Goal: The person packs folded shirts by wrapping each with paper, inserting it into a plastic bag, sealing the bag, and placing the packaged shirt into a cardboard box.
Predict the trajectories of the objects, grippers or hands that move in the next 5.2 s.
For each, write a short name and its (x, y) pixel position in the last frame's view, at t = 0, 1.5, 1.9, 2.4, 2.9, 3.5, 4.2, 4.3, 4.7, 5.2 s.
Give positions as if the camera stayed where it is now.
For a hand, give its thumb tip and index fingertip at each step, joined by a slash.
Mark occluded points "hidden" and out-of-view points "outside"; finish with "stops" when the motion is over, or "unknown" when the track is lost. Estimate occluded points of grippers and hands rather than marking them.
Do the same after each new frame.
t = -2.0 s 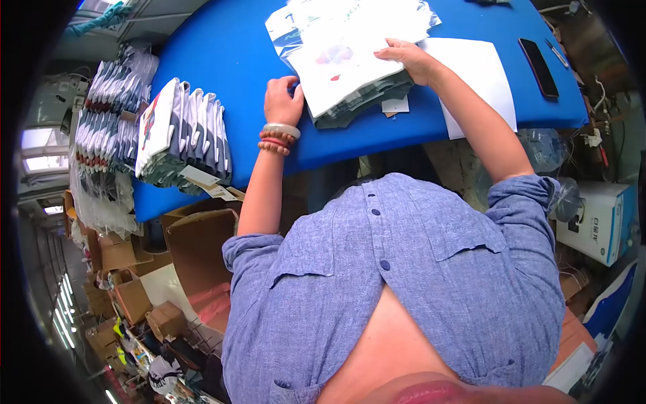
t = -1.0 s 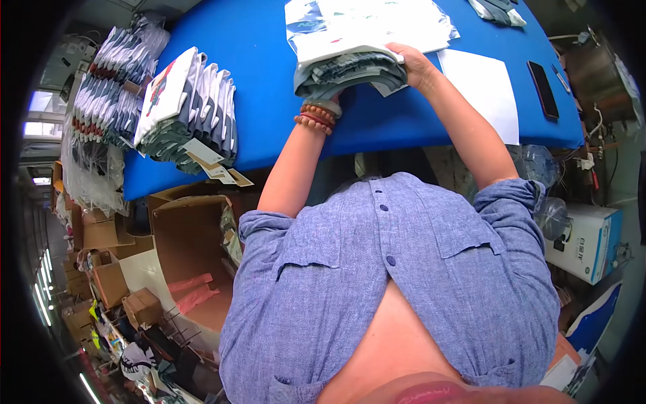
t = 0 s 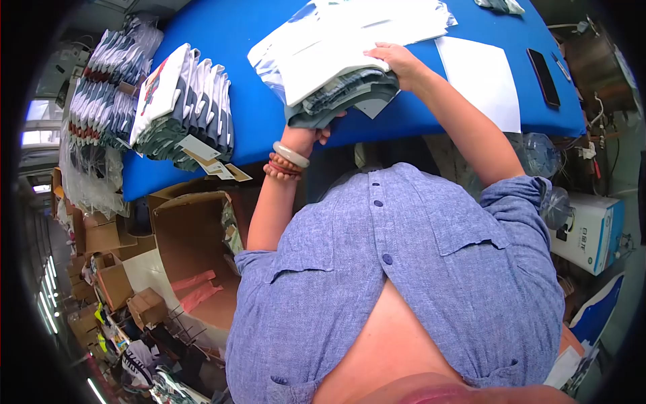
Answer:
folded white and green shirt with tissue paper: (335, 73) (270, 79) (277, 73) (285, 66) (301, 51) (313, 53) (287, 68) (286, 66) (316, 66) (314, 80)
clear plastic bag: (298, 56) (285, 96) (299, 81) (312, 85) (311, 73) (320, 70) (312, 81) (312, 77) (330, 84) (330, 90)
left hand: (329, 99)/(336, 99) (307, 144)/(305, 150) (292, 89)/(303, 60) (294, 74)/(313, 50) (289, 62)/(299, 45) (295, 63)/(307, 47) (335, 73)/(345, 48) (333, 66)/(345, 45) (297, 107)/(306, 80) (294, 144)/(313, 142)
right hand: (363, 53)/(358, 55) (326, 94)/(304, 88) (361, 94)/(347, 83) (338, 54)/(334, 54) (323, 76)/(321, 71) (325, 82)/(326, 65) (376, 61)/(382, 42) (377, 65)/(382, 49) (405, 88)/(407, 73) (311, 149)/(309, 144)

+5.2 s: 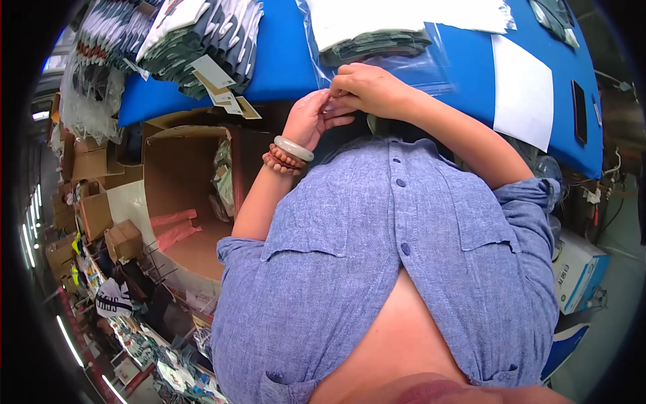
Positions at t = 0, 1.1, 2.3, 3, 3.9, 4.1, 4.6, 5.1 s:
folded white and green shirt with tissue paper: (368, 25) (368, 25) (367, 33) (354, 18) (289, 100) (241, 137) (218, 176) hidden
clear plastic bag: (376, 45) (372, 46) (371, 43) (356, 25) (296, 85) (247, 128) (218, 176) hidden
thin adhesive backing strip: (389, 93) (556, 73) hidden hidden hidden hidden hidden hidden
left hand: (323, 89)/(343, 92) (313, 97)/(329, 101) (318, 86)/(311, 92) (317, 101)/(321, 77) (267, 157)/(266, 100) (227, 166)/(236, 143) (203, 193)/(206, 189) (167, 50)/(150, 33)
right hand: (342, 99)/(340, 93) (572, 74)/(570, 74) (443, 68)/(449, 68) (419, 101)/(423, 63) (341, 8)/(334, 18) (256, 75)/(254, 76) (298, 113)/(296, 119) outside

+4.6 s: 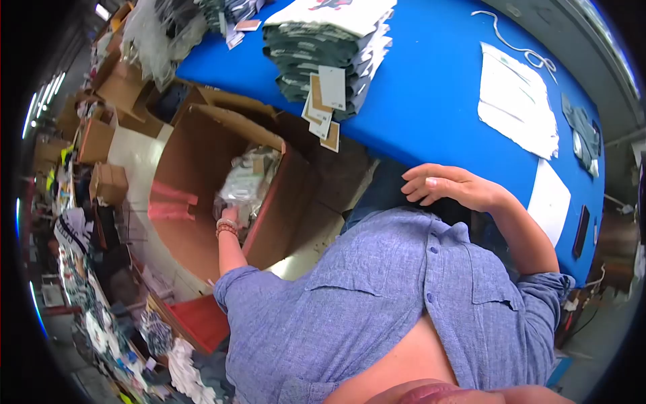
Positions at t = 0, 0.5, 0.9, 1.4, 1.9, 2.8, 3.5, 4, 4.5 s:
folded white and green shirt with cartoon print: (328, 14) (328, 14) (328, 14) (350, 1) (466, 145) (471, 151) stops
white tissue paper sheet: (549, 202) (549, 202) (549, 202) (549, 202) (549, 202) (542, 206) (542, 206) (532, 167) hidden
left hand: (227, 188)/(230, 186) (324, 40)/(318, 11) (347, 67)/(330, 28) (294, 32)/(271, 9) (439, 161)/(430, 130) (468, 183)/(488, 155) (471, 181)/(487, 154) (508, 176)/(525, 153) unknown
right hand: (427, 177)/(408, 177) (405, 5)/(413, 11) outside (388, 2)/outside (512, 173)/(523, 155) (542, 236)/(541, 232) (546, 231)/(545, 230) (564, 160)/(555, 153) unknown

